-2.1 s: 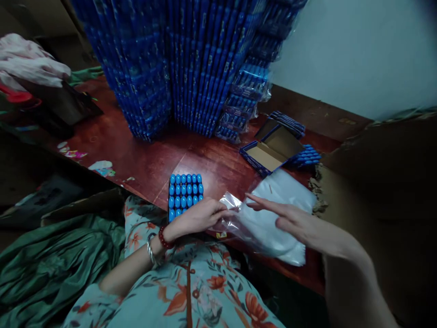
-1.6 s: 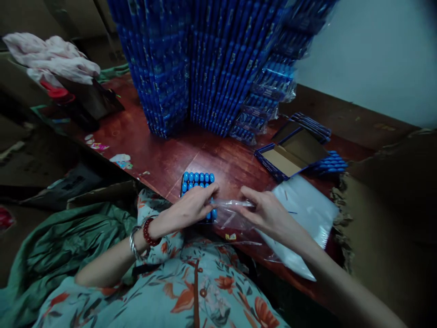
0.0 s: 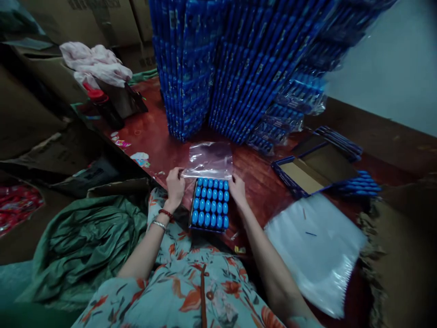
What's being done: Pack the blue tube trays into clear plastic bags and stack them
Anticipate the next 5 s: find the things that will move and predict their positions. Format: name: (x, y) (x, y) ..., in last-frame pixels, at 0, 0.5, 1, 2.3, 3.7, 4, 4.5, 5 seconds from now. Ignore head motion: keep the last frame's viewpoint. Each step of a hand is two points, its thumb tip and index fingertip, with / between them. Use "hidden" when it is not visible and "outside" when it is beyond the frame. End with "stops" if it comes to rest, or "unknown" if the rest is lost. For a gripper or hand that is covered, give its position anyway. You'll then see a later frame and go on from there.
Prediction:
tray of blue tubes: (210, 204) (215, 232) (217, 232) (216, 225) (224, 187) (215, 191) (214, 190) (211, 180)
clear plastic bag: (210, 161) (218, 183) (215, 178) (218, 201) (225, 169) (221, 173) (222, 173) (222, 165)
left hand: (182, 174)/(184, 171) (193, 201)/(196, 202) (198, 202)/(197, 202) (186, 234)/(192, 237) (207, 137)/(210, 140) (209, 128)/(217, 134) (212, 133)/(219, 140) (201, 128)/(209, 136)
right hand: (228, 173)/(226, 174) (235, 200)/(226, 199) (231, 193)/(229, 195) (245, 243)/(241, 246) (272, 137)/(266, 145) (243, 141)/(238, 127) (247, 106)/(240, 109) (263, 201)/(251, 182)

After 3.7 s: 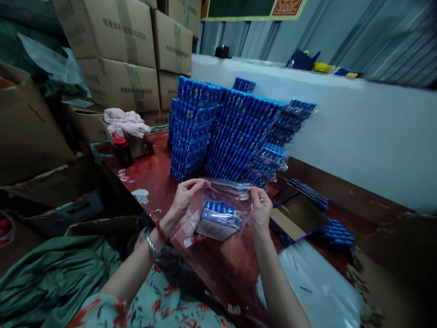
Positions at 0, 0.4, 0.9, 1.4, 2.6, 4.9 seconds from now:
tray of blue tubes: (220, 220) (216, 221) (217, 221) (216, 215) (222, 215) (310, 179)
clear plastic bag: (220, 208) (217, 211) (217, 211) (218, 205) (222, 217) (309, 179)
left hand: (207, 182)/(209, 184) (210, 177)/(214, 180) (212, 180)/(216, 185) (204, 176)/(209, 181) (201, 228)/(203, 232) (232, 232)/(245, 225)
right hand: (252, 186)/(250, 191) (232, 188)/(229, 178) (234, 165)/(230, 166) (250, 238)/(240, 220) (241, 227)/(240, 232) (331, 183)/(326, 175)

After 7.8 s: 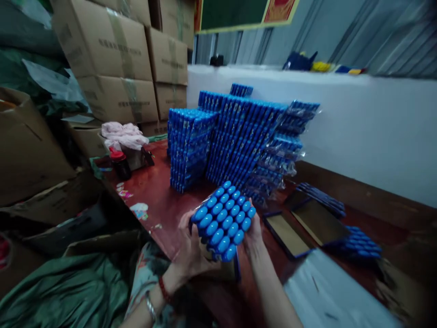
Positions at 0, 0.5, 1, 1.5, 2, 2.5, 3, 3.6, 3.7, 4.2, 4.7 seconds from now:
tray of blue tubes: (223, 219) (220, 243) (213, 248) (230, 262) (230, 259) (220, 275) (217, 283) stops
clear plastic bag: hidden hidden hidden hidden outside outside outside (284, 311) (277, 305) (250, 248) (238, 215)
shallow blue cardboard box: (224, 269) (220, 262) (211, 262) (228, 274) (229, 269) (219, 287) (216, 296) stops
right hand: (249, 201)/(230, 200) (247, 247)/(243, 240) (237, 252)/(236, 241) (252, 232)/(247, 231) outside (310, 312)/(308, 321) (292, 297)/(283, 295) (281, 265)/(290, 276) (272, 263)/(282, 266) (274, 244)/(277, 247) (273, 214)/(269, 212)

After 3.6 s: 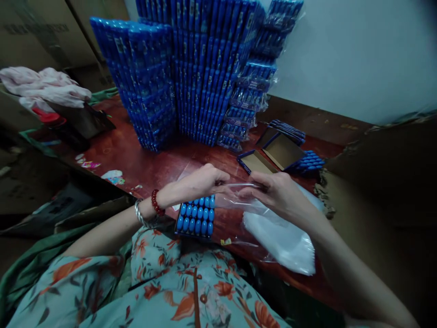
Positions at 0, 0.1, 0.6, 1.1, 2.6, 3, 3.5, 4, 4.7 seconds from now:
tray of blue tubes: (196, 217) (196, 217) (196, 217) (196, 217) (200, 231) (200, 224) (201, 227) (202, 229) (187, 181)
clear plastic bag: (244, 214) (240, 212) (218, 179) (207, 155) (204, 182) (200, 178) (198, 187) (198, 220) (199, 181)
shallow blue cardboard box: (195, 225) (195, 225) (195, 225) (195, 225) (200, 234) (200, 229) (200, 230) (201, 233) (190, 188)
left hand: (232, 190)/(218, 194) (221, 187)/(212, 192) (205, 161)/(191, 165) (170, 142)/(174, 140) (181, 206)/(181, 208) (184, 198)/(185, 200) (174, 217)/(179, 220) (171, 268)/(173, 263) (166, 179)/(173, 176)
right hand: (244, 185)/(252, 191) (237, 186)/(245, 186) (240, 171)/(243, 173) (240, 146)/(236, 146) (218, 211)/(219, 206) (215, 196)/(214, 197) (226, 219)/(218, 218) (230, 265)/(226, 251) (234, 174)/(227, 172)

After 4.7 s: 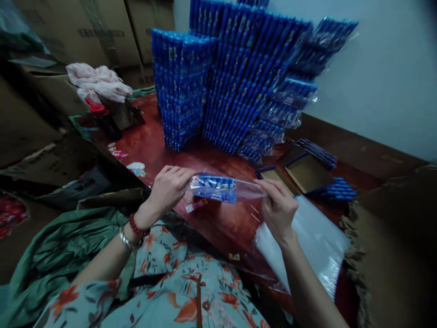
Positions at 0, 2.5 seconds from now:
tray of blue tubes: (214, 188) (202, 169)
clear plastic bag: (222, 189) (206, 167)
shallow blue cardboard box: (214, 194) (194, 169)
left hand: (191, 180)/(196, 179) (209, 181)/(217, 180)

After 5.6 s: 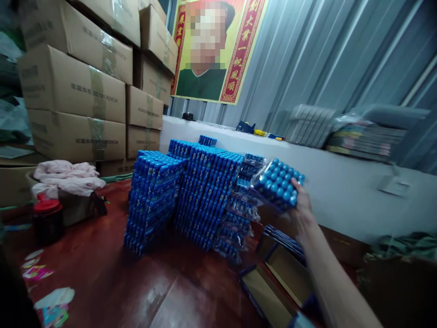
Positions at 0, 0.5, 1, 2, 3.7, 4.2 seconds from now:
tray of blue tubes: (277, 185) (253, 180) stops
clear plastic bag: (275, 186) (253, 181) stops
shallow blue cardboard box: (274, 192) (252, 185) stops
shallow blue cardboard box: (266, 296) (266, 296) (266, 296) (250, 299) outside outside
tray of blue tubes: (154, 167) (154, 167) (154, 167) (154, 167) outside outside
right hand: (290, 180)/(285, 178) (273, 170)/(260, 175) (244, 280)/(230, 260) (259, 327)/(248, 315) (205, 306)/(199, 294) outside

